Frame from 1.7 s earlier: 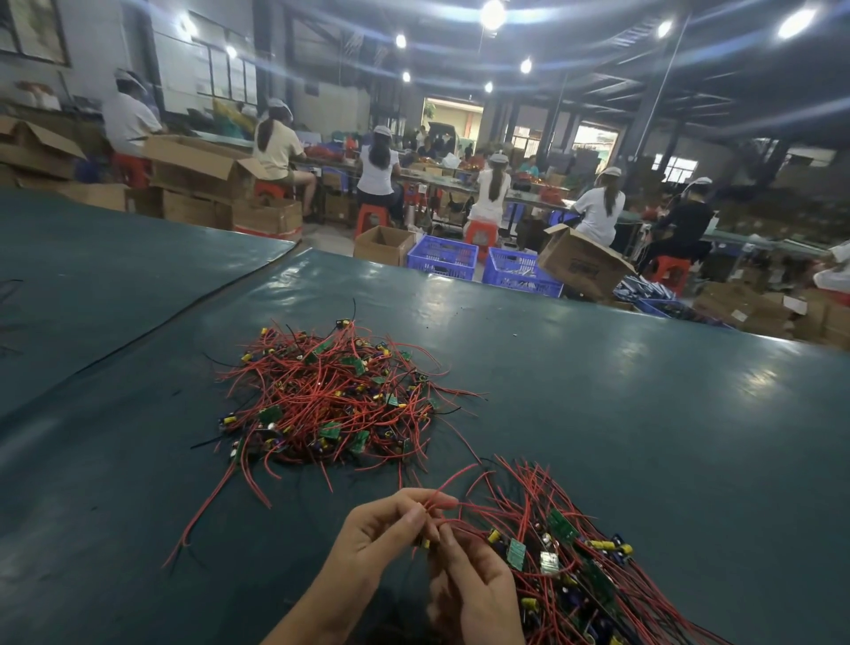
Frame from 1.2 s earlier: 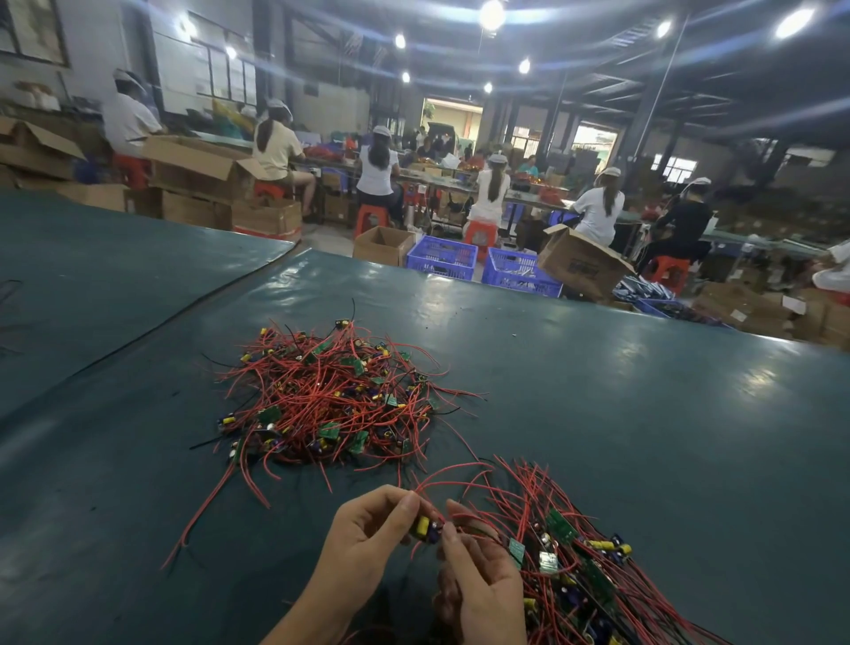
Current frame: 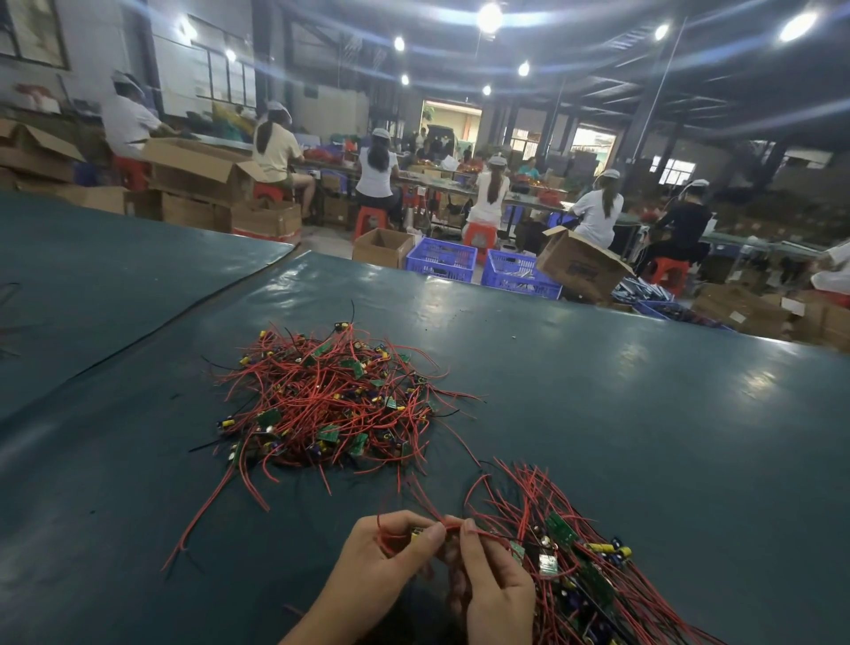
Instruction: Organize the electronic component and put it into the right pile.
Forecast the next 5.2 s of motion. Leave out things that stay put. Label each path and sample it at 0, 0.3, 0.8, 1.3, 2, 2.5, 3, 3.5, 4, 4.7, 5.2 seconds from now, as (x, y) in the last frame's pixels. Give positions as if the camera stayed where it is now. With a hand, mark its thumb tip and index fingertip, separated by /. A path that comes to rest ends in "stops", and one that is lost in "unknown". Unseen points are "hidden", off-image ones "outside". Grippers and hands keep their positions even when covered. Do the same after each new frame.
small circuit board with red wires: (418, 536) (408, 538) (409, 542) (400, 534) (402, 532) (401, 533) (404, 539) (394, 534) (396, 534) (421, 558) (410, 544)
left hand: (447, 530)/(454, 541) (443, 516)/(443, 549) (441, 531)/(439, 559) (432, 517)/(429, 550) (432, 520)/(430, 541) (436, 526)/(436, 543) (434, 534)/(441, 549) (423, 526)/(430, 545) (424, 522)/(430, 545) (449, 544)/(454, 569) (443, 531)/(444, 556)
right hand: (457, 522)/(440, 524) (487, 519)/(464, 523) (475, 518)/(447, 522) (442, 532)/(429, 537) (440, 533)/(426, 537) (418, 548)/(419, 531) (483, 520)/(463, 521) (525, 518)/(495, 519) (505, 516)/(478, 519) (495, 520)/(469, 525) (469, 519)/(447, 522)

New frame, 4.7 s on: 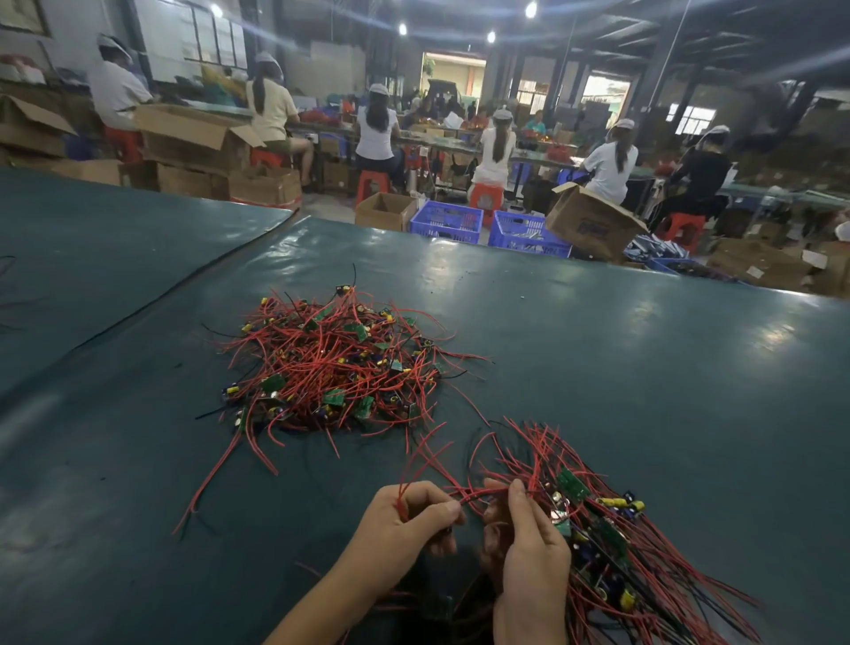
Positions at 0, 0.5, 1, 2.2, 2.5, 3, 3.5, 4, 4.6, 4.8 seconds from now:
small circuit board with red wires: (430, 516) (418, 503) (397, 461) (437, 537) (410, 517) (456, 520) (452, 464) (543, 482) (567, 506) hidden
left hand: (458, 501)/(464, 526) (451, 489)/(454, 513) (413, 461)/(413, 460) (461, 541)/(476, 519) (439, 505)/(451, 505) (455, 543)/(455, 550) (447, 503)/(456, 497) (403, 458)/(404, 457) (365, 457)/(353, 415) (355, 445)/(338, 398)
right hand: (505, 477)/(478, 482) (478, 477)/(456, 480) (503, 476)/(481, 476) (504, 473)/(480, 472) (492, 474)/(478, 473) (538, 474)/(508, 475) (447, 485)/(434, 480) (525, 472)/(505, 477) (553, 471)/(510, 484) (575, 479)/(540, 450)

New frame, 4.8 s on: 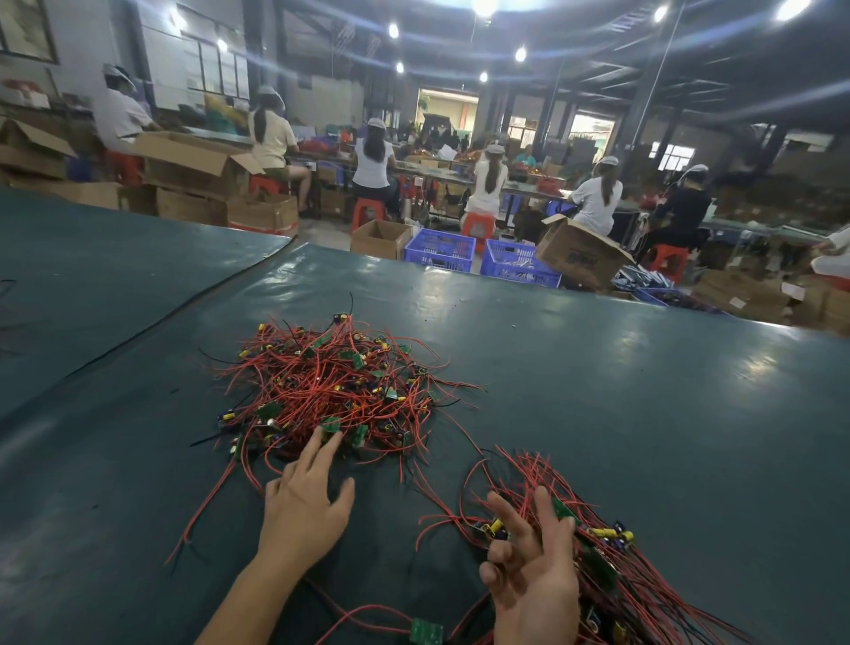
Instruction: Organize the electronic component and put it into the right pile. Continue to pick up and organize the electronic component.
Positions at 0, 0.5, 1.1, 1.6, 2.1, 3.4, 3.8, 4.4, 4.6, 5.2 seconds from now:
small circuit board with red wires: (331, 426) (331, 435) (330, 463) (389, 512) (426, 576) (430, 549) (398, 499) (446, 580) (449, 572) (458, 565)
left hand: (351, 474)/(335, 426) (345, 427)/(334, 408) (344, 453)/(341, 449) (391, 488)/(383, 492) (418, 536)/(422, 487) (435, 522)/(440, 541) (396, 485)/(408, 494) (457, 549)/(457, 593) (454, 533)/(464, 578) (470, 572)/(450, 593)
right hand: (565, 508)/(532, 479) (501, 500)/(491, 473) (446, 511)/(446, 494) (434, 521)/(424, 510) (435, 514)/(417, 523) (486, 503)/(469, 500) (519, 511)/(490, 500) (446, 532)/(420, 534) (443, 530)/(432, 531) (457, 522)/(452, 534)

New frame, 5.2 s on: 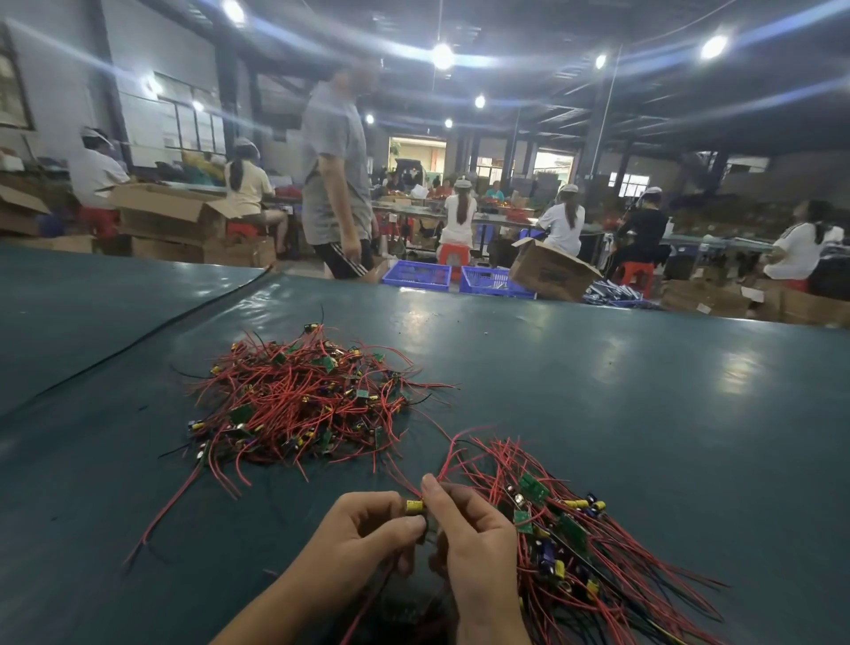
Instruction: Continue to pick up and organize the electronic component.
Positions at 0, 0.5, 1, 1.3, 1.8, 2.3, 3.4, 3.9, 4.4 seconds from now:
small circuit board with red wires: (416, 511) (412, 523) (415, 506) (418, 519) (428, 546) hidden (452, 505) stops
small circuit board with red wires: hidden hidden hidden hidden hidden hidden hidden (264, 474) (386, 500)
left hand: (429, 520)/(413, 547) (418, 533)/(403, 560) (427, 516)/(409, 544) (436, 533)/(421, 556) (435, 561)/(408, 583) (443, 565)/(446, 535) (273, 469)/(258, 434) (280, 466)/(278, 458) (402, 492)/(409, 458)
right hand: (418, 481)/(415, 496) (500, 461)/(491, 471) (440, 466)/(432, 505) (420, 480)/(401, 504) (531, 460)/(519, 465) (439, 475)/(425, 469) (390, 508)/(385, 504) (389, 508)/(384, 506) (405, 488)/(374, 516)

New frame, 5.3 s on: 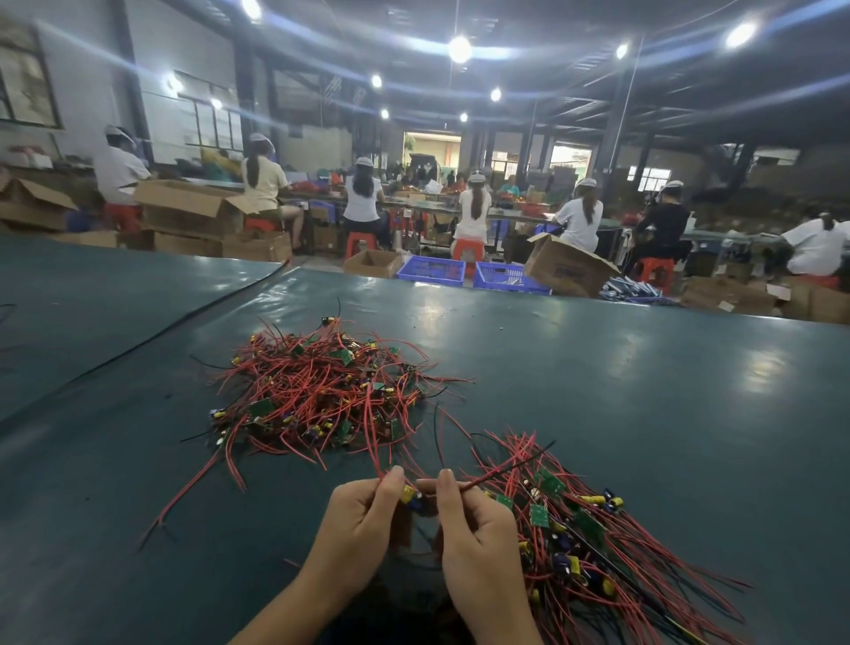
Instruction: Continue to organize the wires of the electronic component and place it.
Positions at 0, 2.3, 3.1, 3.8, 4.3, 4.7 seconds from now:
small circuit board with red wires: (413, 497) (430, 493) (361, 442) (394, 476) (462, 495) (464, 499)
left hand: (401, 465)/(411, 526) (436, 469)/(434, 516) (364, 422)/(387, 460) (426, 463)/(418, 508) (384, 475)/(392, 452) (306, 450)/(308, 445)
right hand: (442, 475)/(408, 492) (447, 468)/(426, 481) (427, 478)/(430, 460) (498, 455)/(503, 443) (458, 468)/(465, 444) (448, 491)/(479, 436)

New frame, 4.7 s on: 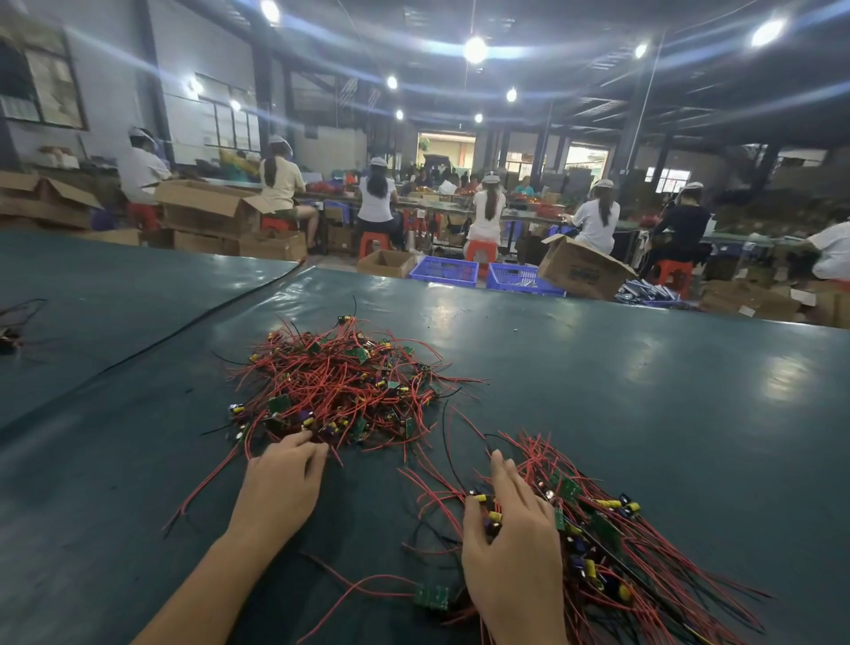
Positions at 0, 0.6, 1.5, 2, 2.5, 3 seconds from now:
small circuit board with red wires: (308, 427) (442, 481) (454, 485) (444, 484) (458, 489) (455, 487)
left hand: (322, 446)/(324, 441) (436, 496)/(454, 516) (448, 477)/(455, 469) (445, 457)/(432, 481) (463, 478)/(460, 503) (451, 477)/(444, 503)
right hand: (464, 490)/(495, 437) (460, 473)/(431, 467) (460, 467)/(451, 470) (457, 473)/(446, 490) (458, 469)/(445, 473) (479, 462)/(460, 483)

